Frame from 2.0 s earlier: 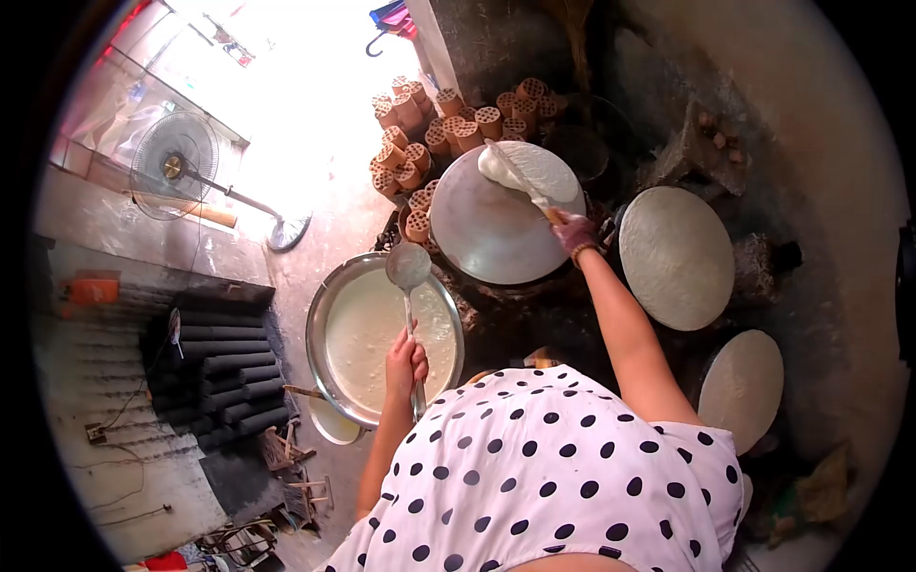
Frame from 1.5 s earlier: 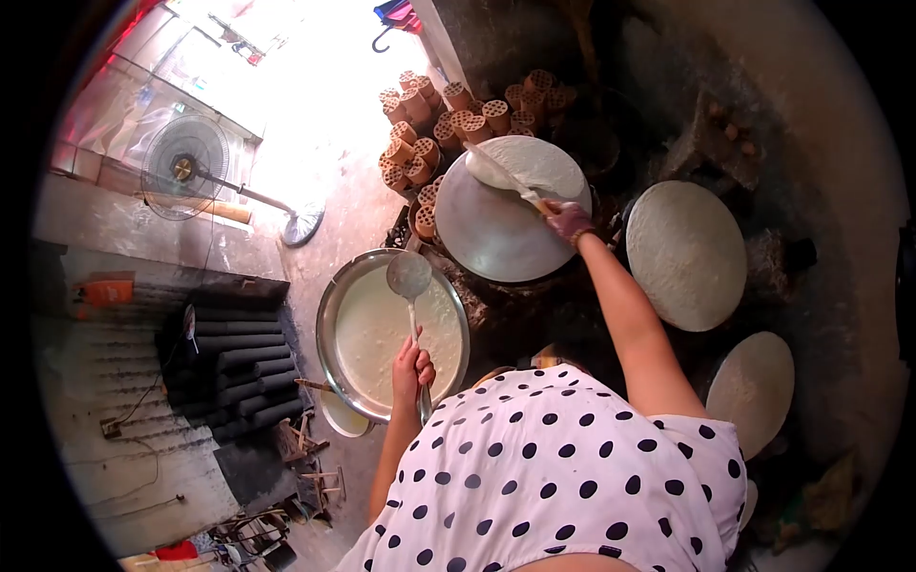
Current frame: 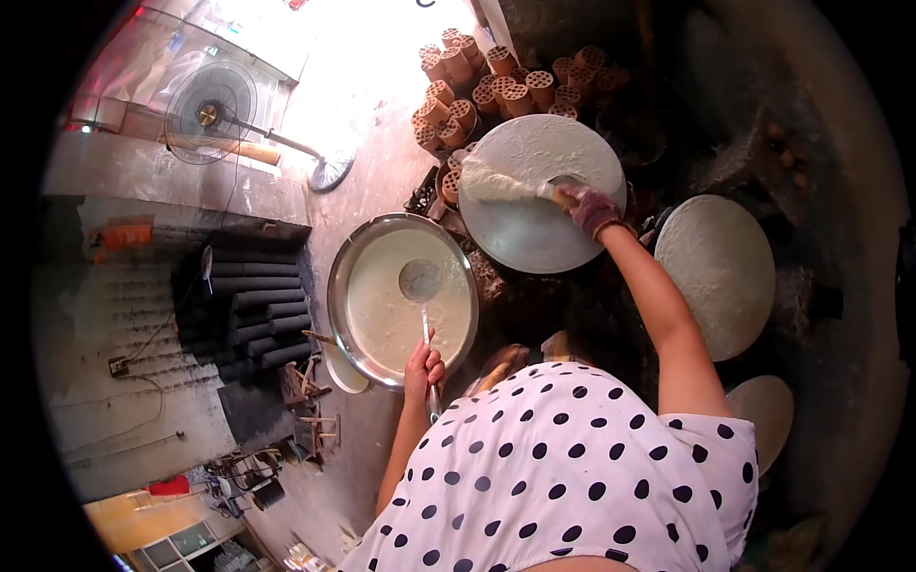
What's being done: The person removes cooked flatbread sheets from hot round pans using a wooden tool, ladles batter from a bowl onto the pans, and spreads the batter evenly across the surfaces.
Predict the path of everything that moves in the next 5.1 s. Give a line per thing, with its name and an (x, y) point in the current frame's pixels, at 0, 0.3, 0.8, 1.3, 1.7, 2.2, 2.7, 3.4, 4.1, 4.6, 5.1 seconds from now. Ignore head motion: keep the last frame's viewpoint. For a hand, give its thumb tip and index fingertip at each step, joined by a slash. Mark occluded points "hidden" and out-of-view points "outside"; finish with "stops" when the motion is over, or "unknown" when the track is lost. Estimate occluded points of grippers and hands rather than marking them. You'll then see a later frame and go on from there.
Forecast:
metal ladle: (425, 317) (432, 330) (432, 342) (399, 367) (374, 386) (382, 379) (417, 358) (436, 340) (470, 328) (513, 262) (451, 315)
long wooden spreading spatula: (530, 189) (538, 181) (545, 223) (499, 258) (480, 263) (513, 297) (587, 262) (614, 232) (592, 209) (545, 256) (581, 246)
left hand: (425, 345)/(432, 330) (432, 356)/(439, 341) (432, 369)/(439, 355) (399, 390)/(407, 375) (373, 407)/(381, 393) (379, 399)/(388, 386) (413, 383)/(423, 367) (434, 371)/(443, 352) (464, 345)/(475, 333) (521, 272)/(526, 274) (443, 330)/(458, 319)
right hand: (572, 209)/(567, 188) (576, 213)/(570, 191) (595, 231)/(584, 214) (506, 286)/(504, 287) (481, 287)/(480, 290) (514, 309)/(511, 321) (584, 291)/(581, 300) (604, 266)/(610, 254) (607, 250)/(605, 241) (550, 301)/(556, 285) (586, 290)/(595, 271)

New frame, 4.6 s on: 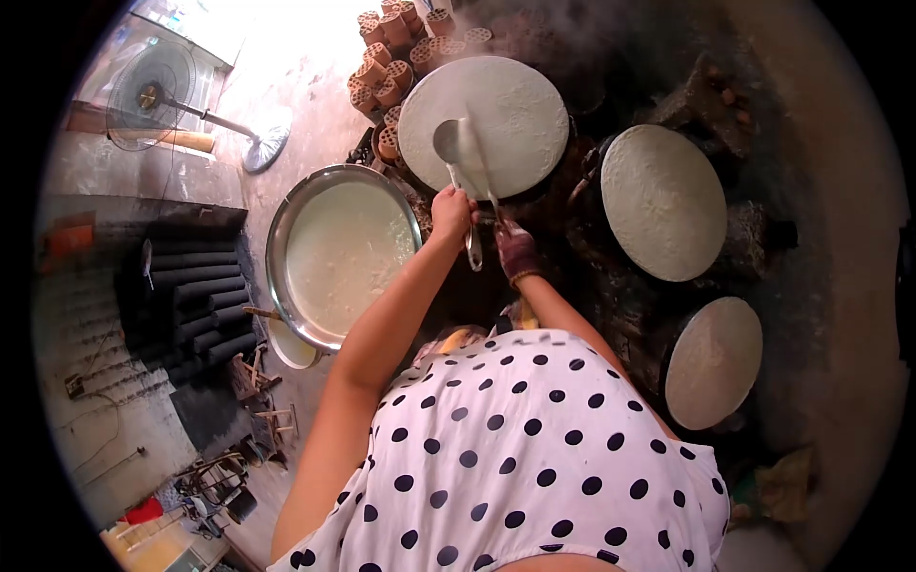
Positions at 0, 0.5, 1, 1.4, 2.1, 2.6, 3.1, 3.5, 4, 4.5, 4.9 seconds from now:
metal ladle: (457, 179) (394, 232) (495, 347) (562, 390) (650, 462) (675, 461) (648, 456) (673, 472) (614, 535) outside outside
long wooden spreading spatula: (488, 183) (526, 165) (532, 348) (648, 434) (725, 463) (718, 531) (704, 564) outside outside outside outside
round cooked flatbread sheet: hidden hidden (663, 483) (663, 483) (663, 483) (667, 501) (672, 520) (655, 561) outside outside outside
left hand: (466, 188)/(471, 190) (387, 248)/(402, 237) (436, 371)/(466, 363) (515, 398)/(538, 390) (630, 471)/(635, 464) (653, 470)/(660, 462) (632, 458)/(635, 457) (651, 479)/(654, 474) (606, 534)/(606, 532) outside outside
right hand: (497, 228)/(502, 213) (534, 209)/(541, 191) (518, 385)/(515, 376) (597, 462)/(598, 466) (682, 483)/(678, 485) (698, 523)/(691, 524) (688, 550)/(685, 550) outside outside outside outside

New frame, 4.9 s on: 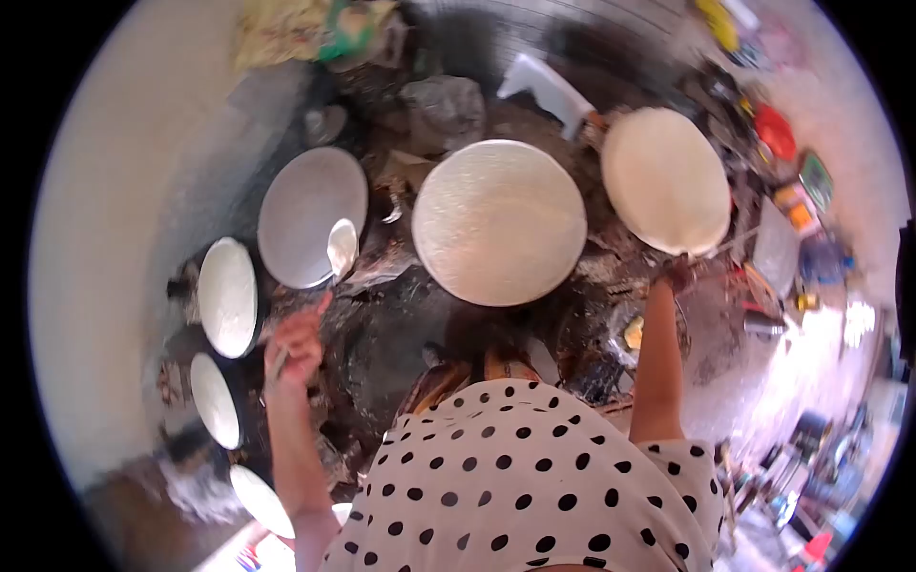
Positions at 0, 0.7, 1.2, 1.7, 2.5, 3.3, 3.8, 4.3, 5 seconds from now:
metal ladle: (329, 286) (293, 192) (236, 193) (229, 287) (247, 339) (253, 355) (253, 353) (272, 379) (272, 401)
long wooden spreading spatula: (716, 250) (357, 202) (332, 208) (345, 196) (302, 201) (303, 212) (300, 201) (313, 233) (318, 265)
left hand: (297, 315)/(323, 296) (292, 207)/(300, 205) (243, 220)/(239, 204) (232, 308)/(237, 293) (252, 363)/(258, 349) (258, 374)/(262, 361) (258, 374)/(262, 360) (278, 400)/(281, 385) (277, 420)/(281, 407)
right hand: (681, 253)/(688, 257) (393, 237)/(388, 214) (345, 241)/(352, 231) (345, 226)/(361, 219) (329, 216)/(329, 204) (330, 216)/(327, 205) (333, 200)/(329, 189) (349, 208)/(334, 206) (335, 285)/(341, 289)

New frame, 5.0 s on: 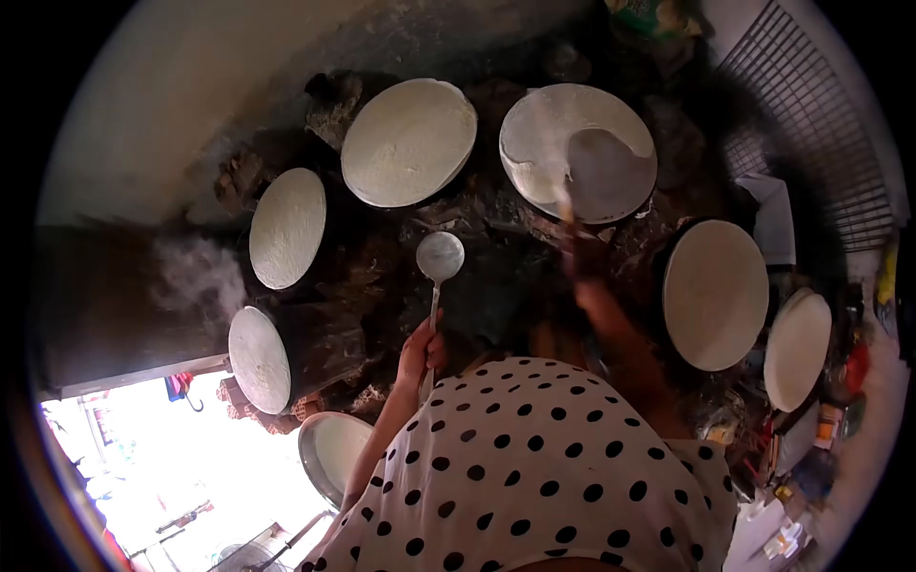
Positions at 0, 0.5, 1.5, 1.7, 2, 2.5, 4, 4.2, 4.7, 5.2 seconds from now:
metal ladle: (435, 300) (377, 330) (431, 296) (458, 282) (474, 270) (469, 271) (490, 261) (499, 241) (543, 189) (518, 179)
long wooden spreading spatula: (564, 200) (497, 197) (572, 234) (634, 207) (603, 230) (643, 212) (608, 209) (627, 215) (586, 215) (611, 188)
left hand: (428, 326)/(440, 313) (371, 357)/(383, 344) (419, 326)/(433, 312) (444, 312)/(460, 299) (458, 305)/(473, 289) (454, 303)/(470, 291) (477, 284)/(490, 274) (492, 260)/(503, 249) (546, 198)/(550, 207) (520, 193)/(529, 195)
right hand: (569, 232)/(565, 238) (499, 216)/(492, 230) (597, 268)/(593, 275) (630, 249)/(624, 260) (633, 253)/(624, 265) (636, 240)/(647, 231) (623, 258)/(625, 243) (627, 272)/(635, 256) (584, 245)/(587, 235) (595, 236)/(601, 225)

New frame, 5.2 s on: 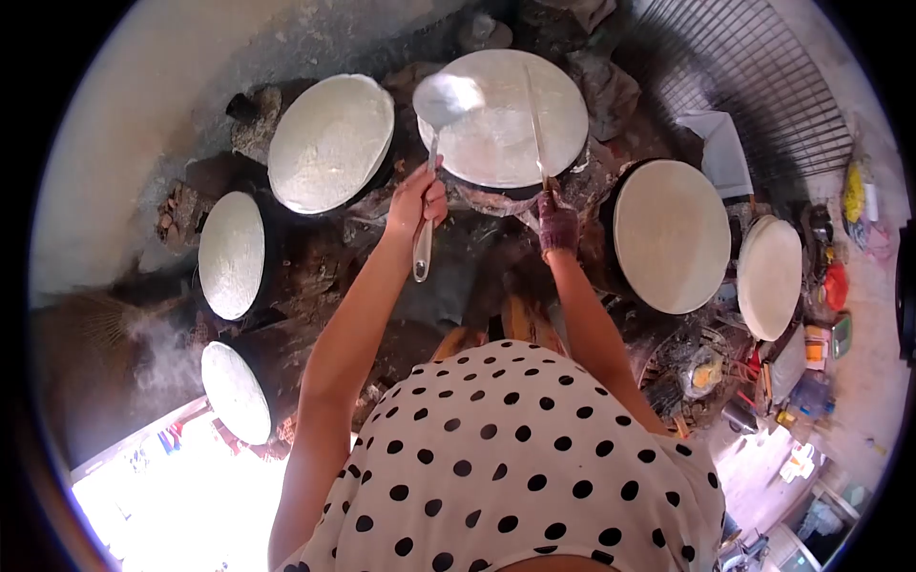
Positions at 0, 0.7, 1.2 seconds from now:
metal ladle: (434, 154) (303, 336) (274, 301)
long wooden spreading spatula: (540, 146) (422, 121) (349, 49)
left hand: (438, 168)/(448, 169) (312, 367)/(319, 347) (281, 328)/(286, 312)
right hand: (531, 198)/(536, 186) (440, 166)/(453, 150) (365, 69)/(384, 68)

